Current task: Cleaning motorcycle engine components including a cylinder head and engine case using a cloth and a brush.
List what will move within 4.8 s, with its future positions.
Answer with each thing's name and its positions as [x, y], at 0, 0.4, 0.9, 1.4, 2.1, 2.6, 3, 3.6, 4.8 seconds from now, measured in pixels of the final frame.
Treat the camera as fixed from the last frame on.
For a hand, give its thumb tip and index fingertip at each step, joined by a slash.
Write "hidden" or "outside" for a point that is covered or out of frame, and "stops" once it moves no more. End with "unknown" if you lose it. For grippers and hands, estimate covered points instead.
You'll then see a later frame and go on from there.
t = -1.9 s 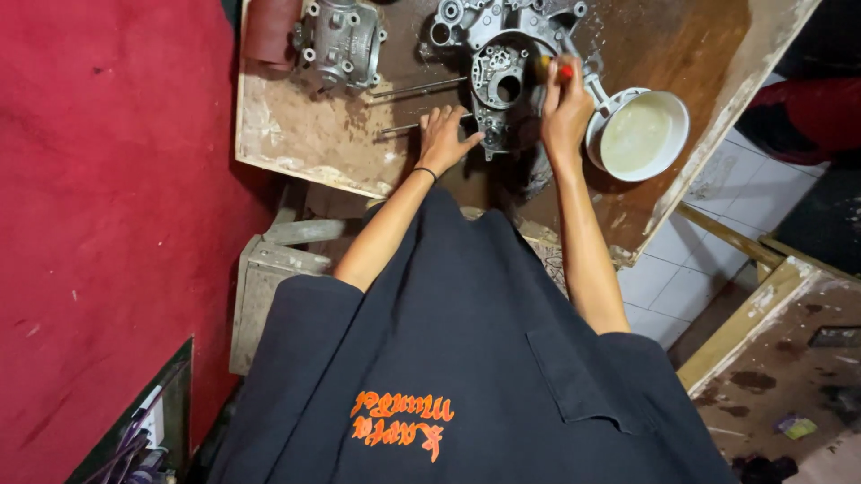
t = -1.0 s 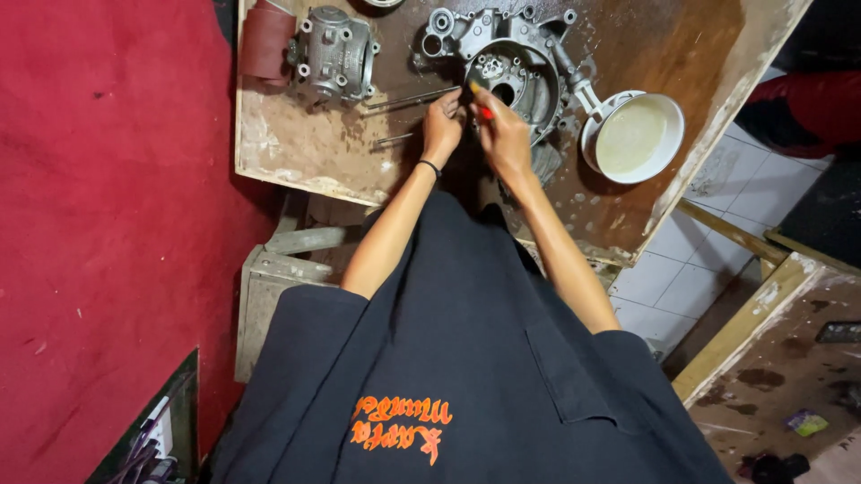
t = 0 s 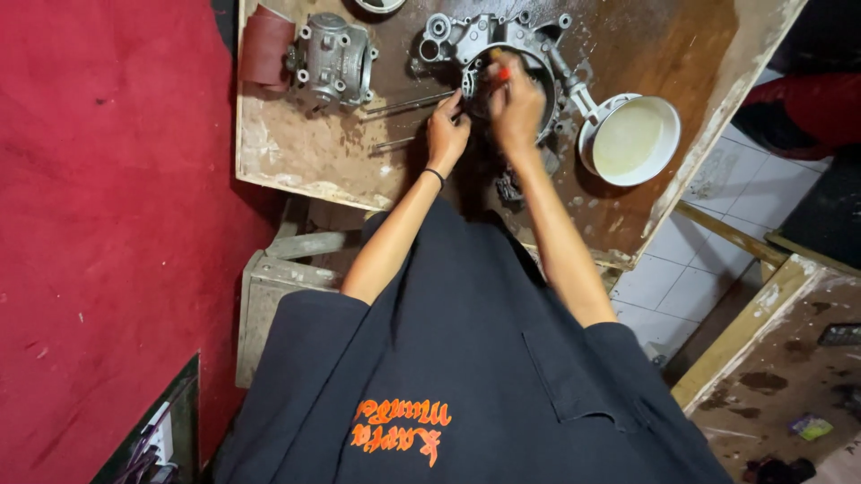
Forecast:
yellow paintbrush with red-tipped handle: [499, 63] [534, 91] [511, 66] [504, 96] [508, 92] [483, 109] [549, 114] [556, 102] [538, 110]
left hand: [464, 115]/[461, 88] [463, 117]/[461, 87] [465, 117]/[461, 87] [467, 109]/[457, 83] [469, 116]/[460, 89] [465, 116]/[456, 89] [463, 119]/[455, 85] [481, 171]/[486, 113] [488, 166]/[489, 146]
right hand: [498, 79]/[496, 60] [532, 103]/[530, 87] [515, 71]/[513, 61] [516, 109]/[520, 107] [513, 105]/[513, 100] [496, 120]/[497, 109] [559, 123]/[560, 133] [559, 114]/[565, 107] [530, 111]/[535, 124]

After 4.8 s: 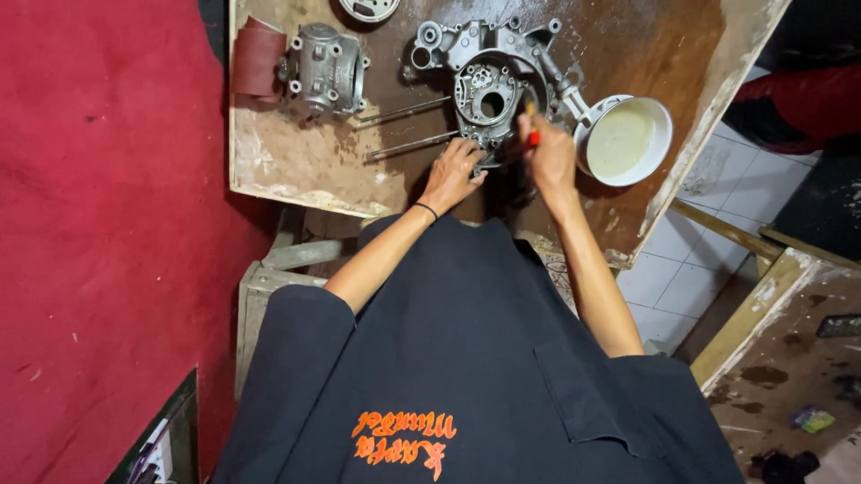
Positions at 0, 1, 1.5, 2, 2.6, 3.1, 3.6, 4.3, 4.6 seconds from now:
yellow paintbrush with red-tipped handle: [530, 118] [484, 169] [476, 152] [489, 162] [498, 126] [486, 124] [550, 107] [523, 133] [521, 96]
left hand: [482, 174]/[483, 154] [467, 176]/[474, 158] [470, 164]/[474, 121] [477, 166]/[468, 126] [472, 170]/[457, 130] stops
right hand: [523, 120]/[528, 132] [479, 169]/[484, 173] [470, 158]/[487, 155] [477, 164]/[484, 162] [501, 124]/[502, 131] [488, 124]/[489, 125] [537, 117]/[541, 124] [519, 140]/[520, 141] [512, 94]/[517, 101]

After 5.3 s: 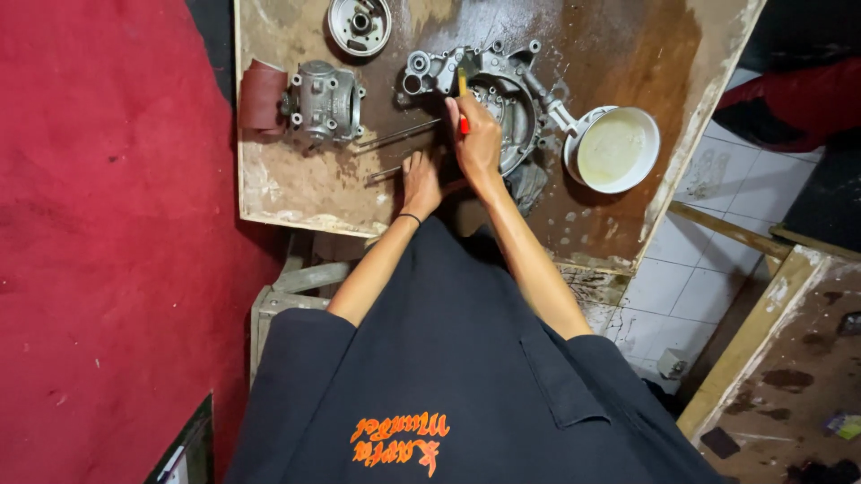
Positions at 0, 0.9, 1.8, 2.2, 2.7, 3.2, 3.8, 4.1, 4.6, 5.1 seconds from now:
yellow paintbrush with red-tipped handle: [463, 94] [559, 84] [500, 81] [452, 115] [450, 114] [471, 83] [435, 128] [544, 86] [469, 93] [551, 116]
left hand: [464, 181]/[444, 146] [463, 185]/[445, 148] [458, 185]/[442, 148] [460, 183]/[444, 152] [460, 184]/[445, 154] [460, 185]/[442, 150] [455, 184]/[436, 150] [462, 184]/[443, 146] [444, 176]/[438, 150] [458, 184]/[440, 146]
right hand: [462, 97]/[468, 100] [574, 71]/[556, 83] [482, 88]/[485, 86] [441, 128]/[447, 108] [456, 136]/[448, 127] [456, 118]/[453, 102] [430, 146]/[432, 126] [547, 84]/[535, 88] [461, 108]/[463, 101] [546, 119]/[542, 119]

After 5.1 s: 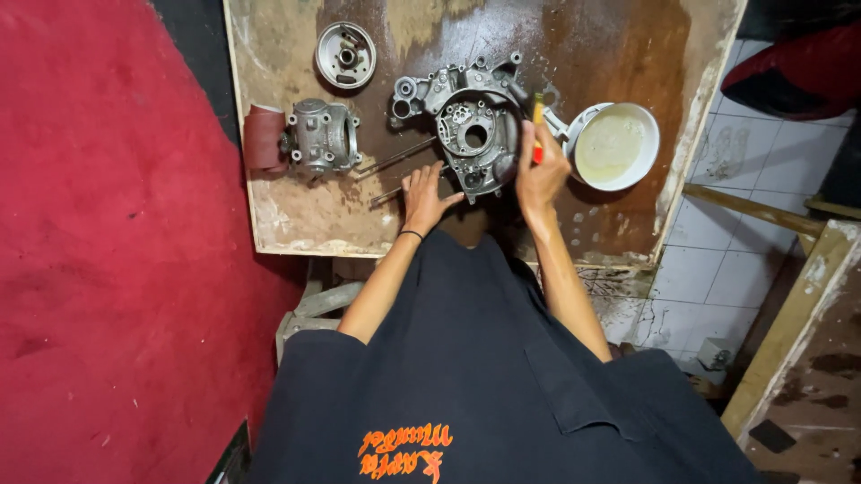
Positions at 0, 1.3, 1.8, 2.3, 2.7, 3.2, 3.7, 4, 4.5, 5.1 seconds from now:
yellow paintbrush with red-tipped handle: [537, 121] [521, 169] [511, 160] [511, 160] [511, 160] [511, 160] [511, 160] [511, 160] [485, 168] [498, 174]
left hand: [462, 195]/[440, 160] [506, 134]/[516, 97] [530, 115]/[556, 99] [516, 114]/[555, 94] [517, 111]/[556, 98] [528, 111]/[559, 93] [532, 118]/[550, 98] [527, 121]/[551, 92] [467, 181]/[460, 152] [473, 202]/[466, 159]
right hand: [534, 124]/[531, 123] [557, 158]/[534, 172] [577, 124]/[561, 145] [562, 121]/[561, 140] [561, 123]/[558, 134] [561, 126]/[570, 132] [570, 128]/[567, 146] [564, 135]/[560, 150] [494, 161]/[497, 160] [504, 185]/[497, 174]

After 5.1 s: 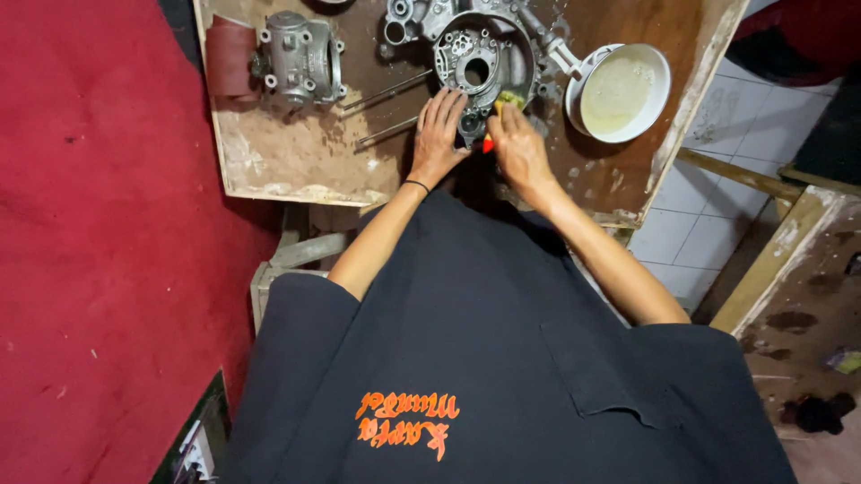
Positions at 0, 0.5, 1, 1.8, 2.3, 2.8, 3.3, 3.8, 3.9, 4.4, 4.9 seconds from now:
yellow paintbrush with red-tipped handle: [500, 114] [507, 116] [493, 96] [506, 57] [476, 50] [492, 45] [514, 30] [521, 39] [511, 31] [519, 33] [494, 54]
left hand: [469, 147]/[466, 95] [467, 147]/[446, 80] [454, 136]/[438, 96] [444, 129]/[437, 96] [439, 135]/[436, 97] [431, 116]/[429, 107] stops
right hand: [507, 128]/[500, 114] [506, 109]/[508, 110] [500, 119]/[490, 97] [502, 87]/[497, 75] [475, 82]/[473, 52] [502, 72]/[488, 51] [503, 33]/[502, 29] [516, 36]/[514, 36] [506, 23]/[505, 27] [519, 27]/[513, 32] [497, 53]/[493, 51]

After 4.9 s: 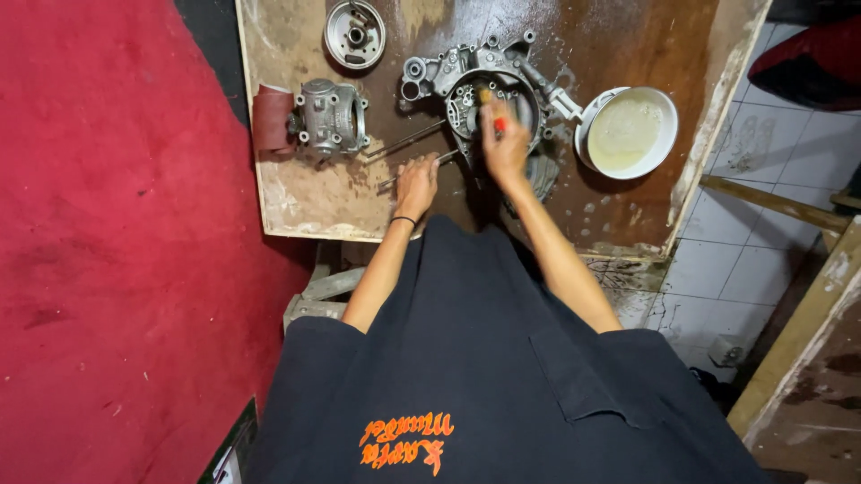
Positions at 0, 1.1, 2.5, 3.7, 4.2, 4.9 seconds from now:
yellow paintbrush with red-tipped handle: [490, 106] [478, 111] [451, 127] [638, 139] stops
silver engine crankcase half with long studs: [484, 102] [483, 102] [483, 103] [522, 71] [504, 34] [496, 34]
left hand: [436, 163]/[436, 155] [435, 164]/[435, 155] [432, 167]/[433, 154] [459, 106]/[439, 111] [445, 35]/[413, 49] [436, 34]/[414, 44]
right hand: [491, 106]/[488, 104] [479, 140]/[467, 118] [459, 147]/[450, 126] [660, 156]/[654, 147] [658, 155]/[650, 147] [654, 156]/[645, 147]

